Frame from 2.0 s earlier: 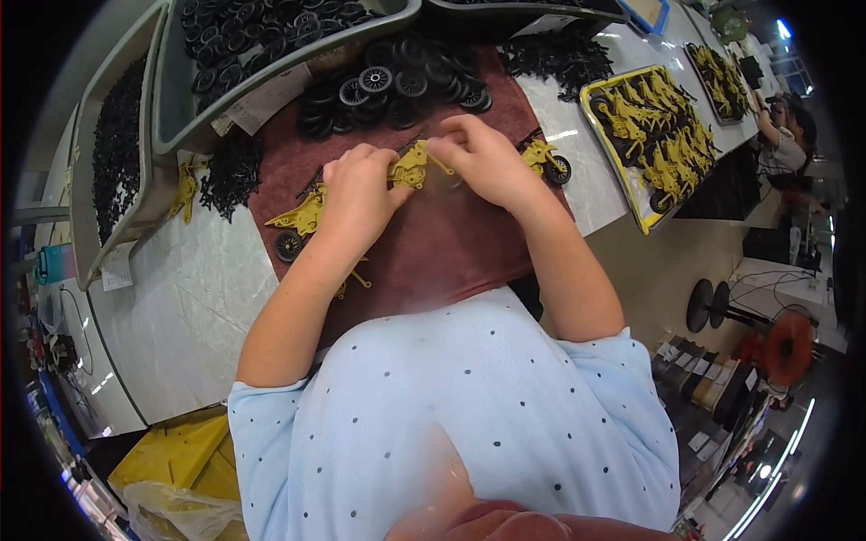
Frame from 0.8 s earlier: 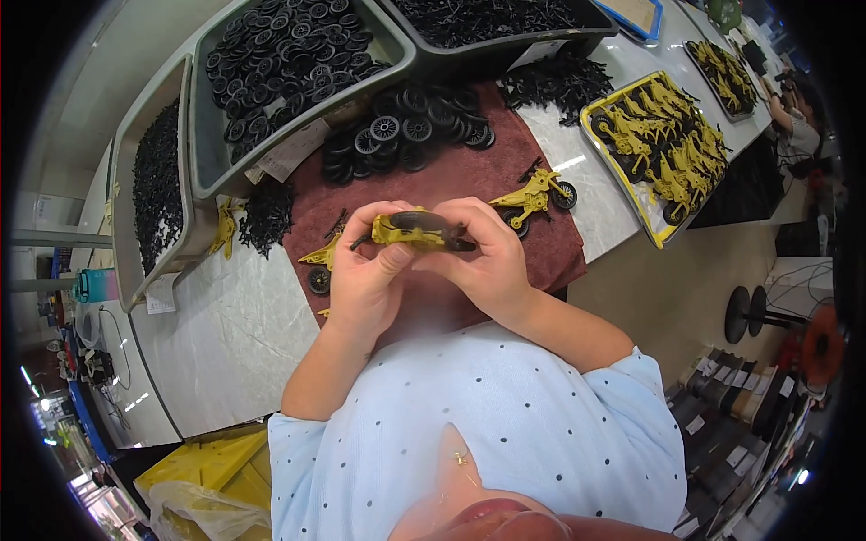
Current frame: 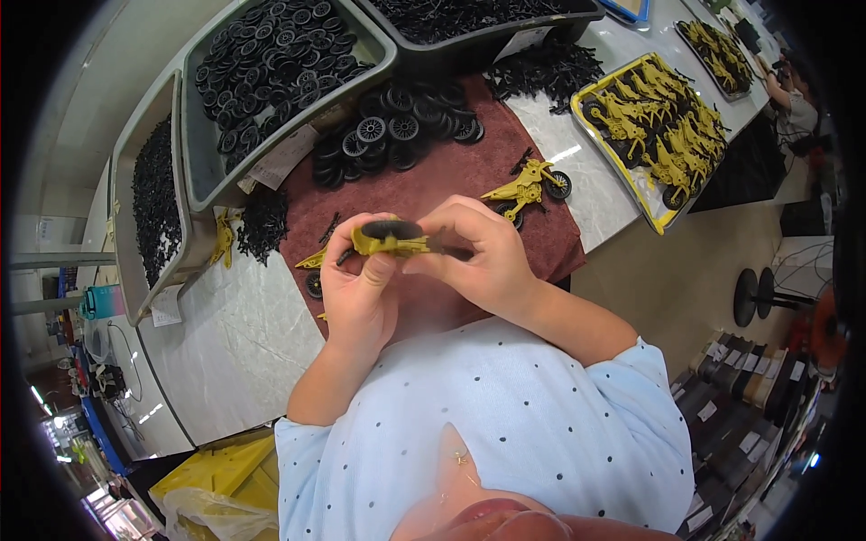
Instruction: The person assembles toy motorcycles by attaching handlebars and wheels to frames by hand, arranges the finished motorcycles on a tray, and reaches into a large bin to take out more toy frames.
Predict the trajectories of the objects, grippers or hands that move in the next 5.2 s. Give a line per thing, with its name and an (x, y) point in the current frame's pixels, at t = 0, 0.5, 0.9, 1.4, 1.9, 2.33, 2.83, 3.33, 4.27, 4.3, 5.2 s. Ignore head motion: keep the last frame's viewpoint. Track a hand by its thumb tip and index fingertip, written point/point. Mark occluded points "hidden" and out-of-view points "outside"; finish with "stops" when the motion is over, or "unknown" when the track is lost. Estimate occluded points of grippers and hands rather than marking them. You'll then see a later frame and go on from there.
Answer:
yellow toy motorcycle: (395, 241) (400, 236) (393, 234) (384, 241) (421, 242) (437, 259) (429, 253) (439, 257) (454, 260) (456, 259) (433, 239)
left hand: (380, 257)/(374, 219) (406, 253)/(400, 208) (405, 250)/(389, 205) (394, 253)/(396, 223) (438, 264)/(428, 238) (426, 277)/(423, 252) (427, 275)/(423, 249) (429, 280)/(418, 250) (436, 283)/(430, 256) (437, 284)/(433, 256) (402, 257)/(419, 244)
right hand: (411, 265)/(413, 238) (432, 255)/(427, 240) (415, 281)/(425, 220) (426, 273)/(434, 250) (457, 263)/(480, 174) (441, 275)/(429, 244) (440, 261)/(446, 238) (458, 268)/(441, 232) (463, 278)/(456, 231) (467, 280)/(458, 229) (472, 227)/(459, 200)

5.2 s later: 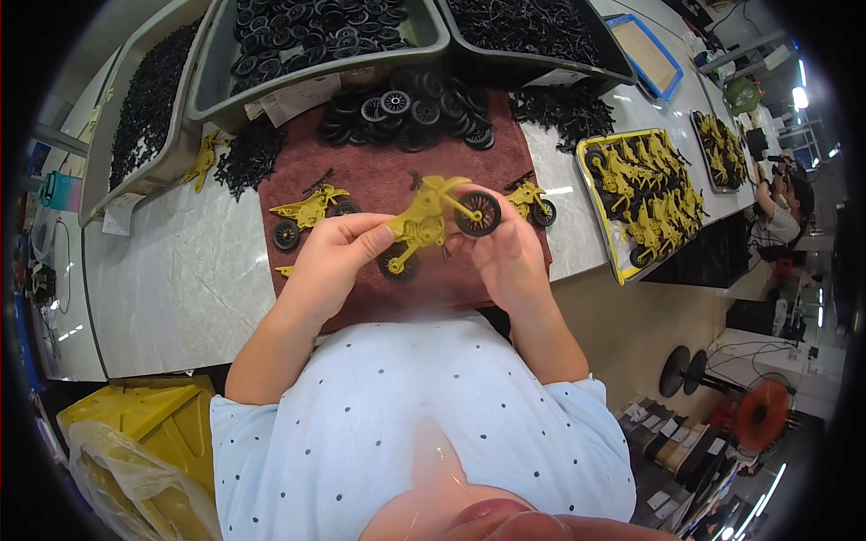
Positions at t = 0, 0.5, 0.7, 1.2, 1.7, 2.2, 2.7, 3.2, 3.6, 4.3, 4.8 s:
yellow toy motorcycle: (425, 222) (417, 217) (417, 219) (402, 229) (404, 222) (399, 221) (410, 211) (421, 216) (433, 212) (434, 216) (421, 186)
left hand: (389, 230)/(407, 223) (404, 241)/(421, 219) (411, 248)/(418, 219) (399, 246)/(418, 204) (393, 243)/(419, 204) (374, 226)/(415, 203) (389, 213)/(413, 199) (398, 215)/(421, 196) (416, 237)/(428, 229) (411, 237)/(438, 232) (403, 186)/(405, 170)
right hand: (469, 221)/(458, 194) (417, 250)/(431, 218) (422, 252)/(432, 221) (415, 246)/(423, 222) (415, 241)/(417, 222) (413, 240)/(417, 224) (414, 238)/(421, 222) (413, 253)/(434, 221) (444, 226)/(447, 204) (459, 249)/(455, 218) (456, 235)/(466, 210)

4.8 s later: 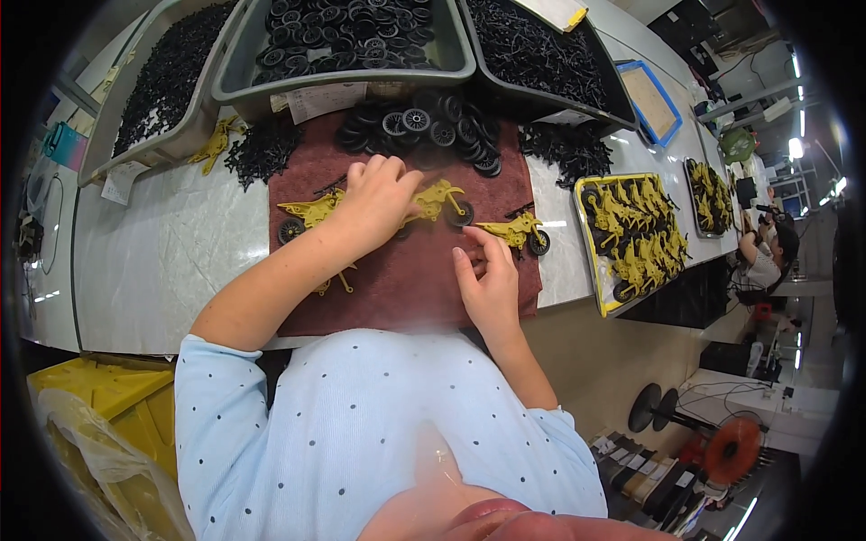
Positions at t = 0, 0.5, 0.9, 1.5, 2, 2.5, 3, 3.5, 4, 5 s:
yellow toy motorcycle: (315, 211) (315, 211) (315, 211) (325, 214) (329, 214) (332, 214) (325, 211) (318, 209) (318, 231) (316, 231)
yellow motorcycle frame half: (332, 280) (301, 273) (293, 273) (288, 210) (293, 208) (300, 208) (297, 209) (295, 211) hidden hidden
left hand: (411, 201)/(414, 185) (305, 276)/(304, 248) (312, 296)/(311, 257) (317, 231)/(316, 201) (320, 234)/(318, 202) (317, 230)/(319, 205) (314, 223)/(315, 219) (310, 230)/(302, 205) (335, 264)/(321, 196) (288, 243)/(292, 208)
right hand: (456, 254)/(468, 231) (351, 285)/(348, 253) (352, 280)/(336, 252) (351, 211)/(340, 193) (340, 218)/(344, 193) (338, 214)/(349, 171) (338, 225)/(342, 188) (362, 169)/(379, 141) (331, 258)/(340, 226) (327, 254)/(339, 230)

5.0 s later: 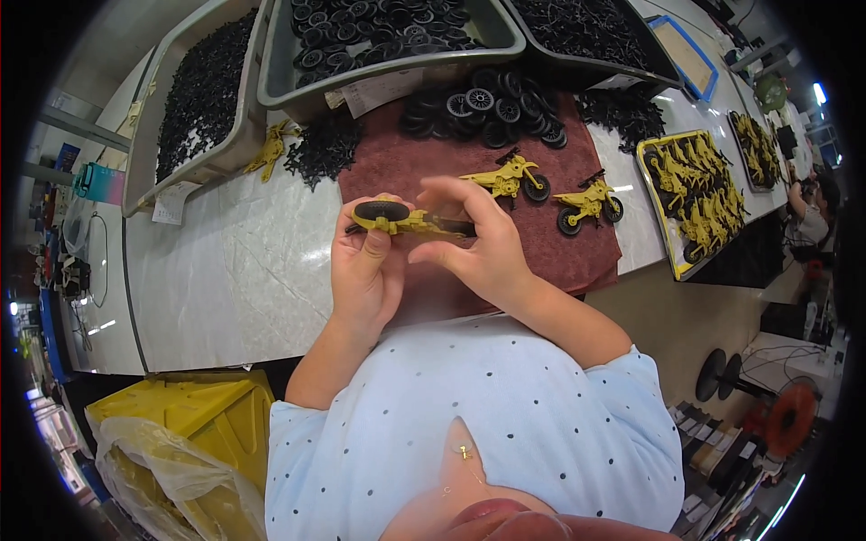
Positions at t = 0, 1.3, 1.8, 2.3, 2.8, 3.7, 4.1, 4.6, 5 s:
yellow toy motorcycle: (403, 220) (427, 248) (422, 248) (430, 247) (438, 230) (456, 247) (458, 247) (443, 233) (460, 239)
left hand: (376, 236)/(373, 201) (424, 255)/(427, 228) (415, 255)/(418, 221) (399, 261)/(413, 230) (428, 253)/(416, 229) (454, 275)/(440, 229) (457, 272)/(439, 228) (421, 234)/(448, 235) (429, 230)/(466, 255)
right hand: (417, 242)/(427, 217) (426, 265)/(438, 237) (437, 261)/(428, 235) (446, 258)/(438, 242) (455, 233)/(461, 211) (443, 260)/(448, 234) (446, 257)/(445, 233) (496, 220)/(500, 167) (481, 275)/(470, 169)

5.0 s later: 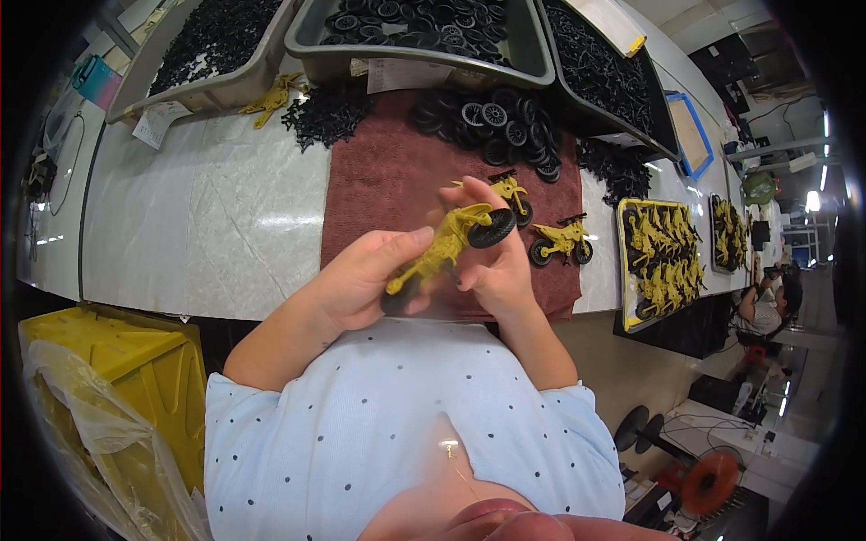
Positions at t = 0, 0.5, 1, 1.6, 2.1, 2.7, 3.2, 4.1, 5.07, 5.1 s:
yellow toy motorcycle: (505, 189) (505, 189) (505, 189) (505, 189) (505, 189) (505, 189) (505, 189) (505, 189) (509, 208) (510, 208)
yellow toy motorcycle: (445, 241) (437, 269) (451, 277) (453, 228) (447, 221) (412, 234) (404, 241) (418, 240) (488, 187) (488, 187)
yellow toy motorcycle: (562, 239) (562, 239) (562, 239) (562, 239) (562, 239) (560, 241) (568, 241) (560, 240) (656, 286) (654, 287)
left hand: (418, 224)/(445, 258) (417, 237)/(433, 229) (424, 289)/(442, 256) (427, 272)/(434, 234) (418, 293)/(436, 249) (397, 253)/(413, 226) (361, 273)/(369, 195) (401, 264)/(431, 209) (458, 204)/(490, 163) (459, 202)/(491, 162)
right hand: (461, 280)/(472, 177) (450, 296)/(467, 243) (440, 289)/(465, 265) (440, 288)/(490, 240) (455, 277)/(470, 269) (566, 223)/(571, 211) (534, 230)/(538, 216) (585, 247)/(578, 219) (639, 292)/(662, 285) (640, 295)/(663, 290)

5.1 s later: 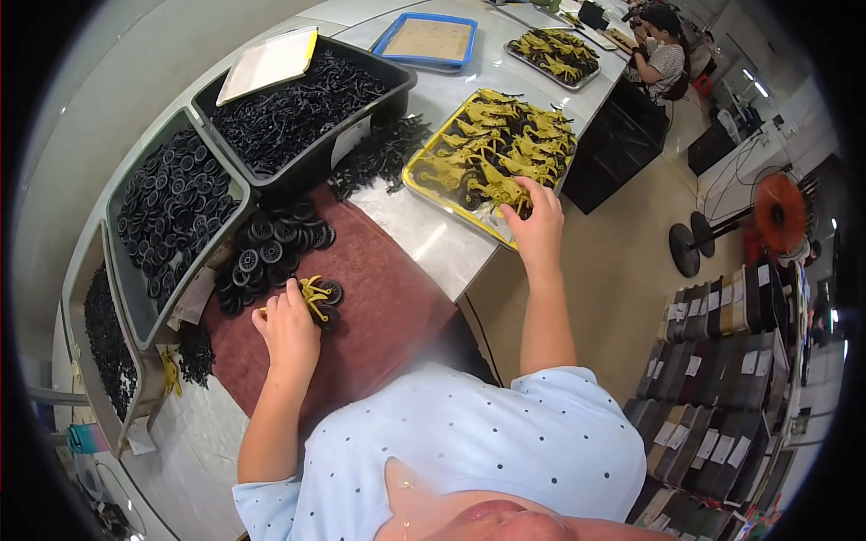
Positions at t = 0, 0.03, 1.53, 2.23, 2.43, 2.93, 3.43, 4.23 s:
yellow toy motorcycle: (317, 302) (317, 301) (507, 216) (502, 210) (496, 208) (505, 210) (501, 204) (495, 204)
yellow toy motorcycle: (309, 292) (309, 292) (481, 198) (476, 153) (475, 150) (462, 151) stops
left hand: (305, 323)/(291, 279) (304, 321)/(290, 278) (476, 220)/(496, 197) (464, 193)/(471, 136) (478, 182)/(474, 145) (438, 222)/(443, 168) (308, 356)/(301, 317) (294, 372)/(283, 338)
right hand: (502, 211)/(512, 183) (509, 210)/(520, 183) (510, 238)/(531, 215) (505, 233)/(527, 215) (506, 230)/(526, 214) (510, 227)/(534, 215) (515, 215)/(521, 196) (510, 173)/(524, 151)

